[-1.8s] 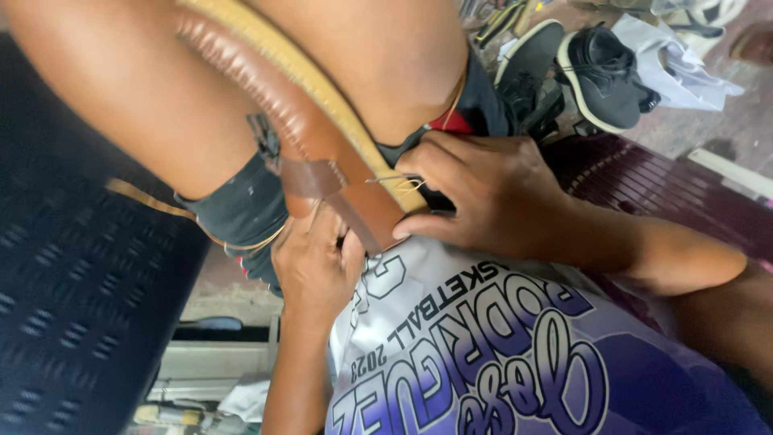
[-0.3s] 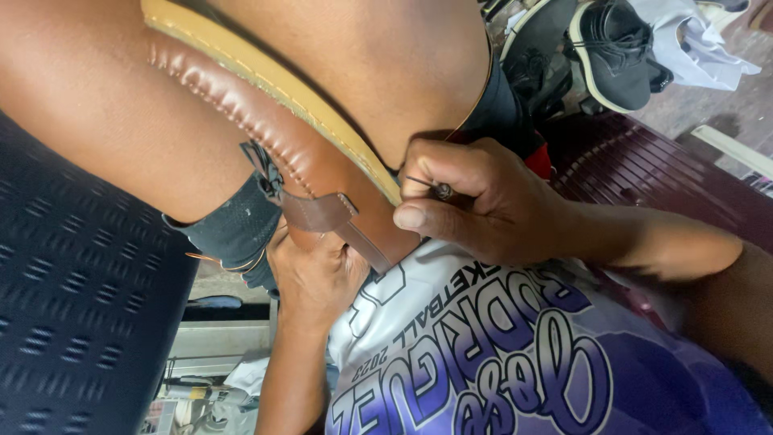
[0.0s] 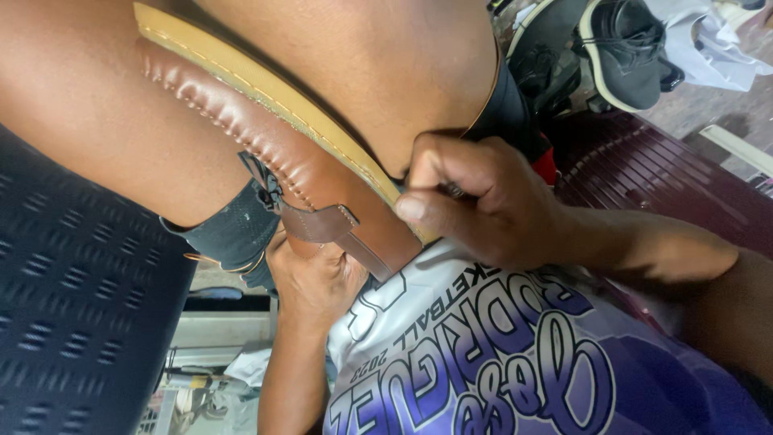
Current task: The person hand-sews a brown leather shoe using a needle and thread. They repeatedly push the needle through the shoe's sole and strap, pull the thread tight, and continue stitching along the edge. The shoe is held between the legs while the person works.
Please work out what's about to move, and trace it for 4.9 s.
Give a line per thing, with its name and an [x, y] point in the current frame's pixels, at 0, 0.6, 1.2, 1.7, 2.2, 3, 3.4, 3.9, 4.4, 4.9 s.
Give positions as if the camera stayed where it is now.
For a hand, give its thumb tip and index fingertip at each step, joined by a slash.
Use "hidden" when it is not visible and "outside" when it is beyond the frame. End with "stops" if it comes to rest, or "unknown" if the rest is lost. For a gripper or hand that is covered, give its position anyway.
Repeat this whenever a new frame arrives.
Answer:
brown leather loafer: [290, 151] [300, 165] [310, 161] [311, 158] [312, 154] [302, 152] [314, 156] [383, 130] [358, 146] [331, 159]
wooden-handled stitching awl: [449, 190] [437, 204] [427, 216] [432, 215] [425, 201] [411, 210] [419, 208] [485, 160] [490, 195] [438, 216]
tan sewing thread: [236, 266] [439, 209] [237, 278] [244, 272] [244, 272] [244, 272] [236, 274] [340, 261] [237, 317] [261, 313]
left hand: [369, 232]/[362, 217] [377, 246]/[366, 236] [376, 244]/[369, 237] [383, 240]/[372, 264] [374, 236]/[355, 269] [369, 236]/[367, 248] [320, 272]/[325, 257] [314, 295]/[298, 274] [314, 303]/[331, 313] [370, 242]/[370, 213]
right hand: [410, 204]/[440, 211] [494, 187]/[462, 182] [454, 227]/[423, 208] [457, 254]/[434, 218] [466, 213]/[424, 197] [413, 211]/[425, 212] [410, 216]/[424, 207] [474, 172]/[473, 160] [463, 203]/[462, 193] [434, 224]/[443, 209]

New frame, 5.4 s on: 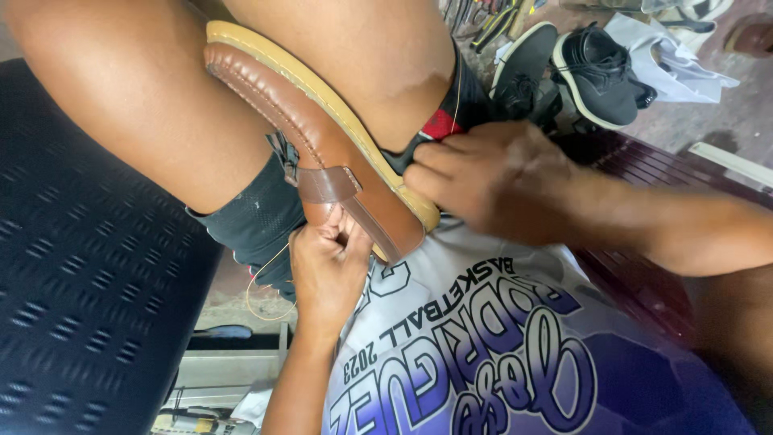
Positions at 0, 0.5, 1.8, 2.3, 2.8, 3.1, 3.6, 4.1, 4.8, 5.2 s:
wooden-handled stitching awl: [419, 184] [424, 183] [417, 177] [458, 147] [457, 174] [438, 197] [489, 210] [463, 206] [433, 201] [446, 204]
tan sewing thread: [260, 278] [260, 277] [263, 279] [422, 172] [432, 183] [424, 208] [285, 236] [449, 118] [261, 242] [266, 227]
left hand: [369, 210]/[367, 217] [369, 215]/[362, 233] [372, 214]/[364, 228] [357, 237]/[352, 216] [419, 200]/[411, 170] [415, 185]/[416, 172] [424, 212]/[424, 132] [441, 223]/[383, 116] [384, 232]/[387, 200] [359, 232]/[346, 218]
right hand: [434, 191]/[423, 177] [418, 193]/[451, 175] [420, 189]/[461, 170] [452, 154]/[493, 131] [457, 184]/[496, 152] [435, 211]/[461, 192] [508, 232]/[513, 214] [470, 174]/[470, 167] [440, 195]/[417, 157] [413, 264]/[398, 171]

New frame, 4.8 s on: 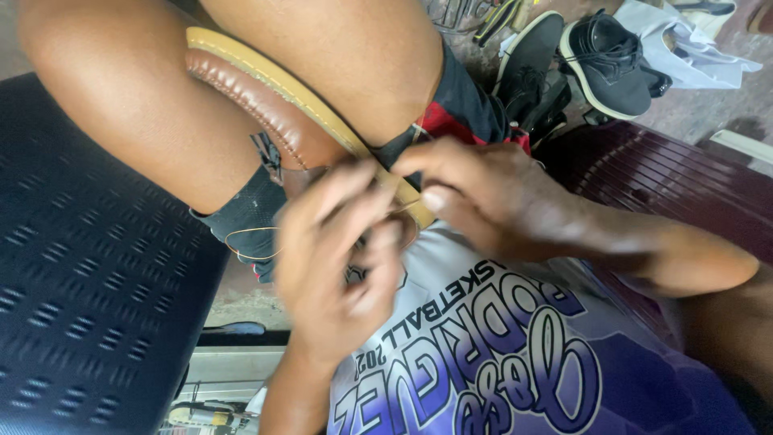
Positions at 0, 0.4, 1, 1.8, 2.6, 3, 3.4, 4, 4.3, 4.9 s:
wooden-handled stitching awl: [425, 199] [441, 201] [421, 191] [433, 203] [443, 176] [420, 158] [417, 167] [412, 179] stops
tan sewing thread: [254, 242] [264, 227] [301, 242] [225, 267] [216, 264] [213, 259] [419, 177] [219, 263] stops
left hand: [375, 231]/[372, 200] [355, 231]/[341, 216] [243, 266]/[243, 283] [360, 222]/[351, 228] [368, 220]/[357, 205] [365, 220]/[360, 210] [364, 237]/[346, 215] [368, 211]/[358, 228] [370, 213]/[361, 226] [375, 206]/[370, 233]
right hand: [432, 193]/[409, 155] [407, 263]/[390, 169] [384, 244]/[379, 171] [418, 252]/[387, 158] [402, 192]/[423, 201] [380, 172]/[409, 184] [475, 123]/[440, 128] [430, 185]/[406, 171] [433, 192]/[407, 173] [429, 206]/[415, 181]

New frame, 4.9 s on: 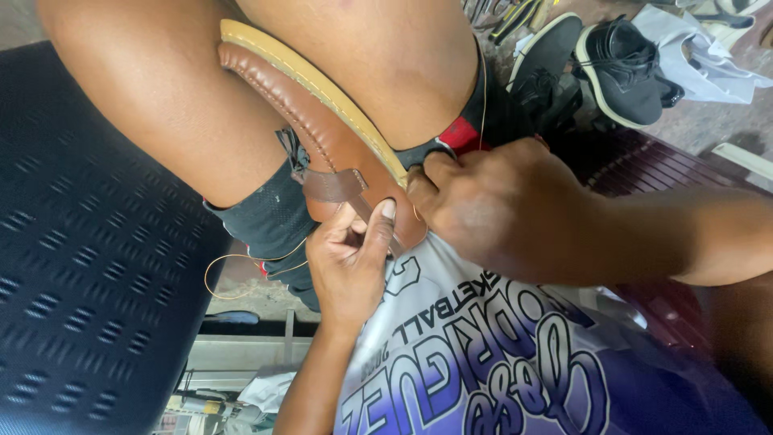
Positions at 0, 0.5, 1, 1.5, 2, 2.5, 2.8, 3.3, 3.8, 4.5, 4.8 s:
wooden-handled stitching awl: [423, 181] [420, 177] [425, 181] [430, 185] [458, 169] [416, 184] [416, 179] [424, 179] [436, 173] [453, 164] [476, 159]
tan sewing thread: [232, 268] [232, 268] [232, 268] [236, 254] [303, 252] [269, 268] [222, 266] [263, 258] [262, 254] [413, 184] [427, 187]
left hand: [389, 205]/[382, 232] [381, 211]/[382, 221] [380, 207]/[379, 223] [358, 233]/[360, 228] [227, 296]/[231, 293] [355, 225]/[342, 212] [289, 280]/[308, 281] [354, 206]/[375, 203] [365, 217]/[378, 202] [365, 222]/[366, 201] [347, 255]/[328, 243]
right hand: [447, 209]/[433, 182] [446, 182]/[434, 178] [432, 178]/[421, 167] [430, 198]/[428, 176] [586, 106]/[569, 79] [422, 204]/[410, 182] [431, 189]/[438, 185] [429, 190]/[432, 178] [436, 185]/[428, 179] [453, 159]/[517, 155] [463, 200]/[520, 170]

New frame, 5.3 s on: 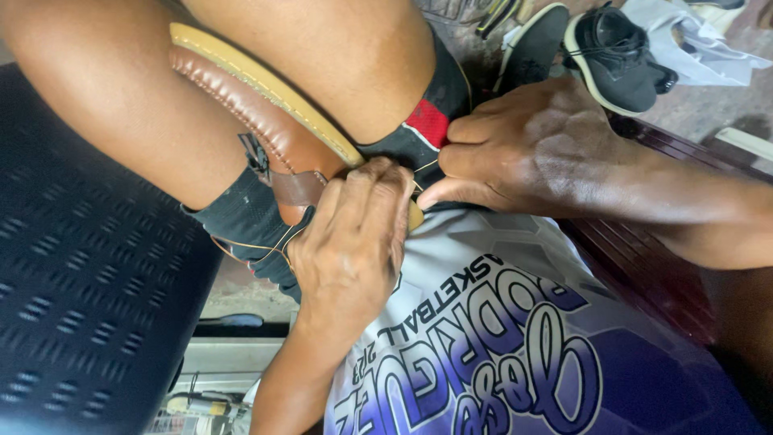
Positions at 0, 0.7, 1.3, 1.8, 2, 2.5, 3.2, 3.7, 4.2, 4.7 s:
wooden-handled stitching awl: [442, 161] [497, 195] [454, 201] [422, 205] [430, 186] [420, 193] [413, 183] [387, 187] [467, 148] [414, 172]
tan sewing thread: [417, 184] [263, 231] [433, 108] [399, 113] [399, 135] [245, 240] [230, 258] [247, 259] [401, 178] [408, 91]
left hand: [404, 191]/[398, 171] [379, 222]/[368, 168] [414, 223]/[335, 138] [403, 223]/[338, 150] [299, 263]/[308, 256] [343, 228]/[322, 266] [335, 241]/[317, 216] [341, 214]/[335, 213] [349, 222]/[332, 191] [351, 210]/[347, 203]
right hand: [439, 208]/[481, 171] [460, 220]/[461, 211] [498, 110]/[498, 88] [435, 192]/[408, 164] [433, 183]/[401, 148] [375, 245]/[364, 162] [377, 240]/[361, 162] [386, 236]/[366, 161] [417, 175]/[437, 173] [370, 194]/[397, 194]

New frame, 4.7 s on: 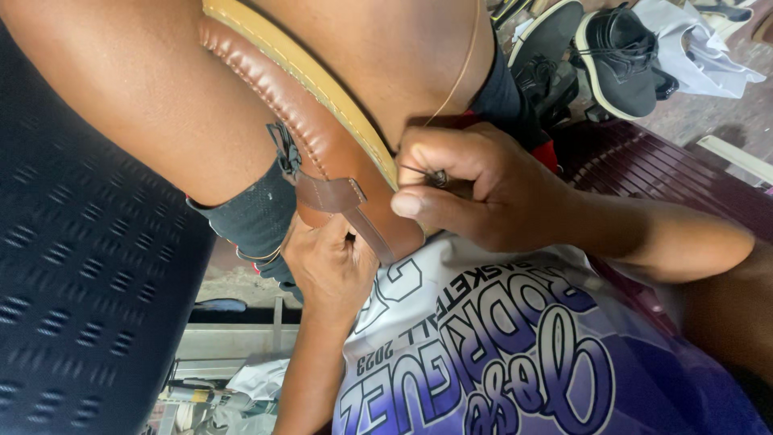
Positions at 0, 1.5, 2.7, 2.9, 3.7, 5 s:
brown leather loafer: [316, 139] [323, 148] [288, 190] [299, 182] [306, 168] [315, 159]
wooden-handled stitching awl: [438, 178] [421, 192] [392, 233] [391, 236] [393, 217] hidden
tan sewing thread: [449, 97] [425, 201] [426, 126] [432, 108] stops
left hand: [368, 213]/[365, 207] [368, 214]/[362, 240] [327, 266]/[316, 282] [338, 256]/[330, 268] [348, 237]/[347, 245] [350, 224]/[345, 251]
right hand: [405, 205]/[430, 206] [449, 195]/[420, 178] [436, 239]/[397, 225] [425, 241]/[382, 228] [438, 245]/[390, 208] [415, 209]/[404, 203]

